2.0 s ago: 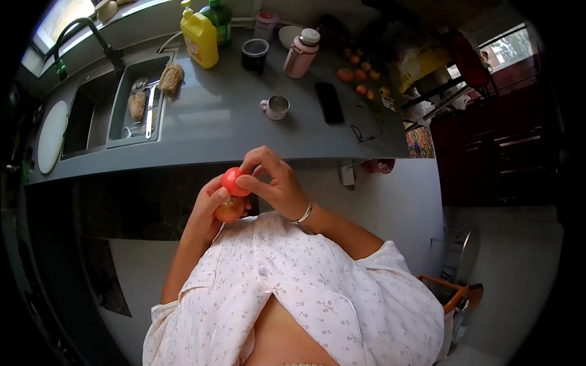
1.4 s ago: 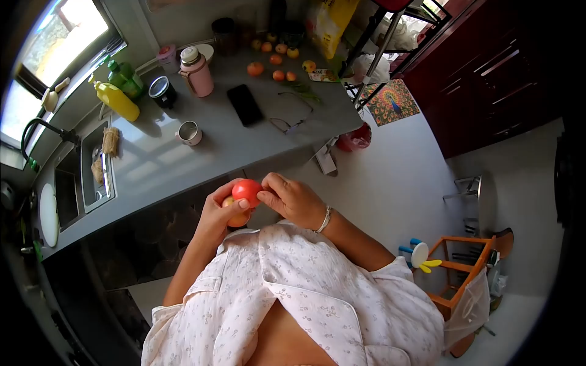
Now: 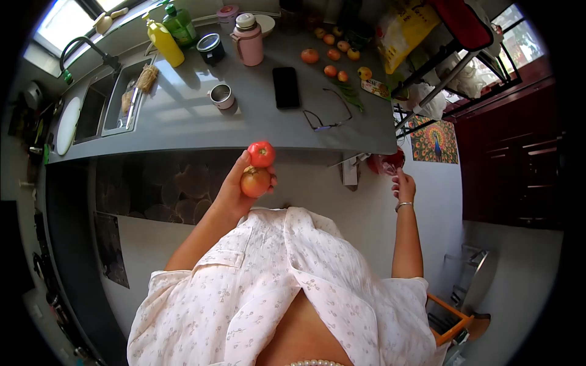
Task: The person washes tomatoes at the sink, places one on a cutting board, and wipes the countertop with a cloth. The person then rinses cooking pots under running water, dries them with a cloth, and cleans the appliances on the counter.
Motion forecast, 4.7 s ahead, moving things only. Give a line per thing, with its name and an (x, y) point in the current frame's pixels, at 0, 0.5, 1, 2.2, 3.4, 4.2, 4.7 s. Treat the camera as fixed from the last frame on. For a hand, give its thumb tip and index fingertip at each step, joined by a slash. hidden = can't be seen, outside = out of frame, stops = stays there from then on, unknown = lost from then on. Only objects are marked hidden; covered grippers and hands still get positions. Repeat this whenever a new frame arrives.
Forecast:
small red tomato: (261, 154) (158, 184) (107, 195) (118, 126) (110, 134) (108, 135) (100, 158)
larger orange-red tomato: (255, 182) (168, 206) (116, 208) (122, 139) (116, 145) (114, 145) (107, 167)
pink steel-lined mug: (222, 96) (222, 96) (222, 96) (138, 60) (61, 69) (71, 68) (175, 75)
left hand: (243, 150)/(264, 159) (146, 190)/(165, 186) (100, 201)/(114, 195) (109, 130)/(123, 128) (103, 139)/(115, 135) (101, 140)/(114, 135) (93, 164)/(107, 159)
right hand: (401, 168)/(396, 177) (280, 181)/(274, 162) (220, 129)/(236, 107) (131, 78)/(132, 40) (48, 53)/(51, 51) (51, 49)/(52, 44) (153, 89)/(158, 61)

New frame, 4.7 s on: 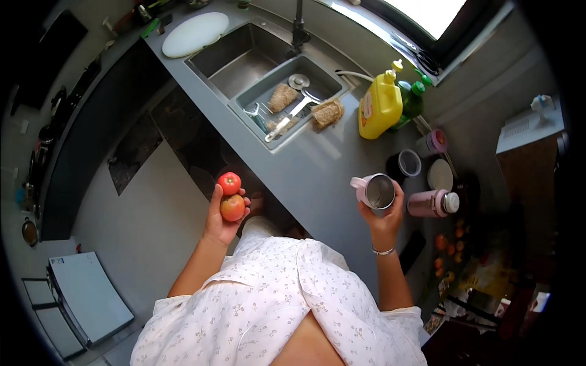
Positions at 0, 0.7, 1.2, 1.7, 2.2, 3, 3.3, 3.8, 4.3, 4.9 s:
small red tomato: (229, 183) (143, 146) (142, 100) (187, 43) (233, 25) (245, 31) (234, 26) (234, 25) (231, 20) (241, 37)
larger orange-red tomato: (233, 207) (143, 168) (136, 119) (179, 57) (224, 29) hidden hidden hidden (220, 31) (232, 32)
pink steel-lined mug: (376, 191) (366, 192) (350, 189) stops
left hand: (216, 185)/(236, 189) (130, 149)/(148, 144) (131, 100)/(148, 98) (184, 45)/(189, 42) (230, 28)/(237, 24) (240, 35)/(244, 28) (231, 28)/(232, 20) (231, 28)/(235, 21) (230, 17)/(235, 25) (238, 23)/(242, 27)
right hand: (359, 204)/(389, 180) (342, 196)/(373, 188) (324, 188)/(338, 177) (249, 71)/(255, 65) (295, 28)/(306, 31) (241, 29)/(248, 30) (244, 17)/(243, 22) (237, 18)/(241, 22) (227, 16)/(235, 16) (244, 26)/(253, 28)

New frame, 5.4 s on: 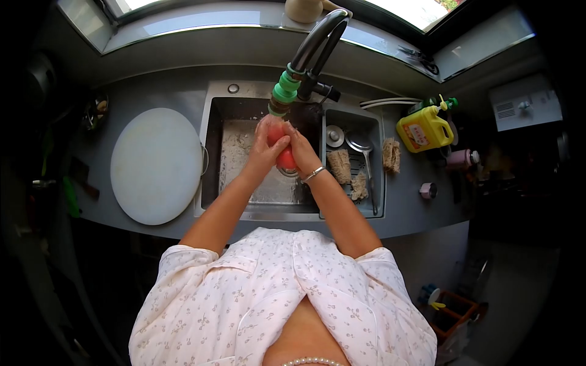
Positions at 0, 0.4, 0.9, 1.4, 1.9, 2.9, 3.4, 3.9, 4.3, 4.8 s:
small red tomato: (287, 159) (277, 166) (277, 168) (276, 157) (278, 157) (271, 160) (282, 137) (268, 130) (263, 134) (263, 134)
larger orange-red tomato: (275, 134) (266, 143) (260, 136) (271, 132) (267, 129) (271, 129) (249, 146) (254, 160) stops
left hand: (273, 129)/(271, 119) (259, 119)/(268, 126) (250, 119)/(258, 121) (259, 122)/(274, 120) (252, 116)/(271, 124) (260, 115)/(268, 116) (242, 126)/(244, 128) (253, 136)/(253, 138) (253, 133)/(263, 138) (250, 129)/(268, 138)
right hand: (289, 123)/(276, 129) (275, 132)/(266, 141) (270, 137)/(266, 153) (267, 132)/(276, 120) (279, 123)/(273, 126) (269, 130)/(268, 119) (275, 122)/(276, 115) (273, 107)/(262, 120) (264, 128)/(259, 123) (264, 127)/(259, 125)

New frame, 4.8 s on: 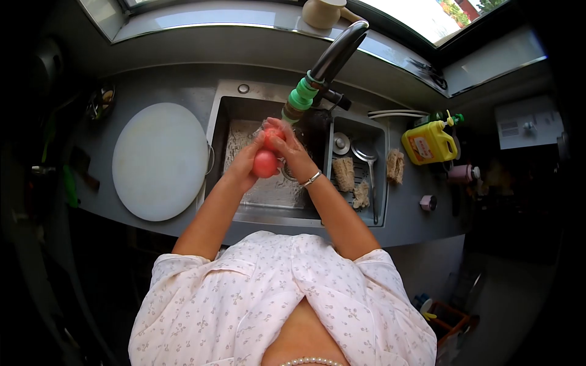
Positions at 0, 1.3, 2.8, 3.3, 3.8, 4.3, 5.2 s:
small red tomato: (274, 138) (280, 139) (306, 154) (291, 150) (277, 146) (265, 176) (276, 195)
larger orange-red tomato: (266, 164) (277, 170) (287, 135) (266, 139) (269, 150) (271, 159) (273, 177)
left hand: (261, 133)/(278, 142) (277, 135)/(291, 151) (278, 116)/(290, 118) (259, 126)/(275, 128) (266, 118)/(277, 121) (276, 150)/(269, 148) (274, 164)/(277, 170)
right hand: (276, 132)/(270, 129) (287, 119)/(275, 129) (309, 128)/(305, 125) (280, 130)/(280, 124) (292, 135)/(291, 121) (327, 113)/(344, 100) (277, 211)/(287, 190)

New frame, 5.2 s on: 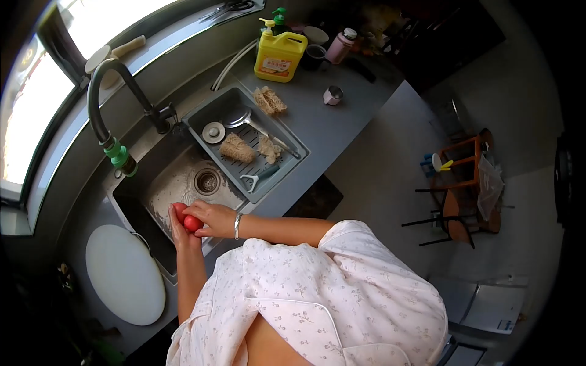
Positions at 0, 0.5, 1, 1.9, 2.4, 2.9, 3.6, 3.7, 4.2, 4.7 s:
small red tomato: (192, 222) (211, 206) (218, 223) (170, 257) (120, 281) stops
larger orange-red tomato: (179, 212) (180, 220) (201, 283) (159, 364) (147, 351) (138, 343) outside hidden hidden outside
green cloth with dark trim: (109, 350) (109, 350) (109, 350) (109, 350) (109, 350) (109, 350) (109, 350) (109, 350) (106, 350) (121, 353)
left hand: (169, 205)/(179, 205) (186, 216)/(169, 218) (202, 281)/(188, 270) (156, 362)/(154, 360) (149, 346)/(139, 347) (143, 338)/(131, 340) unknown
right hand: (197, 235)/(188, 214) (210, 214)/(200, 205) (214, 221)/(206, 224) (171, 272)/(166, 257) (123, 290)/(113, 280) (159, 221)/(163, 215) (123, 347)/(118, 346) (116, 349)/(111, 349) (115, 355)/(104, 351) (125, 353)/(122, 356)

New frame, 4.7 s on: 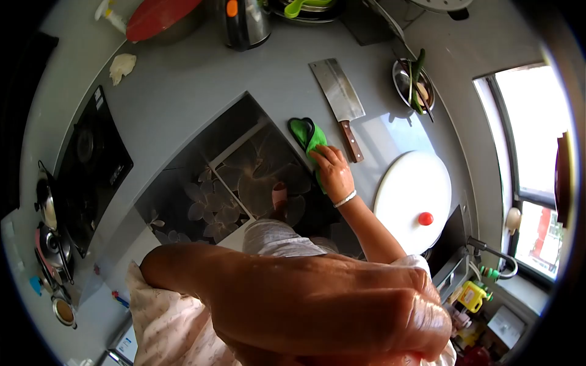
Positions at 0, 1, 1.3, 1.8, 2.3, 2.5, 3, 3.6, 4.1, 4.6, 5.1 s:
larger orange-red tomato: (367, 320) (401, 311) (403, 309) (430, 297) (427, 325) (418, 345) (418, 358) (439, 331) (444, 331) (443, 332) (433, 343)
green cloth with dark trim: (312, 145) (388, 331) (405, 274) (417, 300) (412, 323) (411, 346) (410, 357) (432, 342) (424, 336) (431, 334) (444, 325)
left hand: outside (401, 317)/(405, 303) (404, 314)/(407, 300) (431, 303)/(431, 289) (429, 328)/(427, 320) (421, 347)/(419, 342) (421, 359)/(418, 354) (443, 334)/(439, 327) (446, 333)/(444, 327) (444, 336)/(444, 327) (434, 347)/(435, 338)
right hand: (325, 166)/(314, 152) (393, 333)/(398, 328) (390, 286)/(400, 279) (417, 303)/(424, 299) (412, 327)/(418, 324) (410, 348)/(419, 345) (407, 359)/(407, 355) (433, 340)/(432, 338) (426, 334)/(431, 333) (430, 334)/(436, 330) (446, 324)/(450, 322)

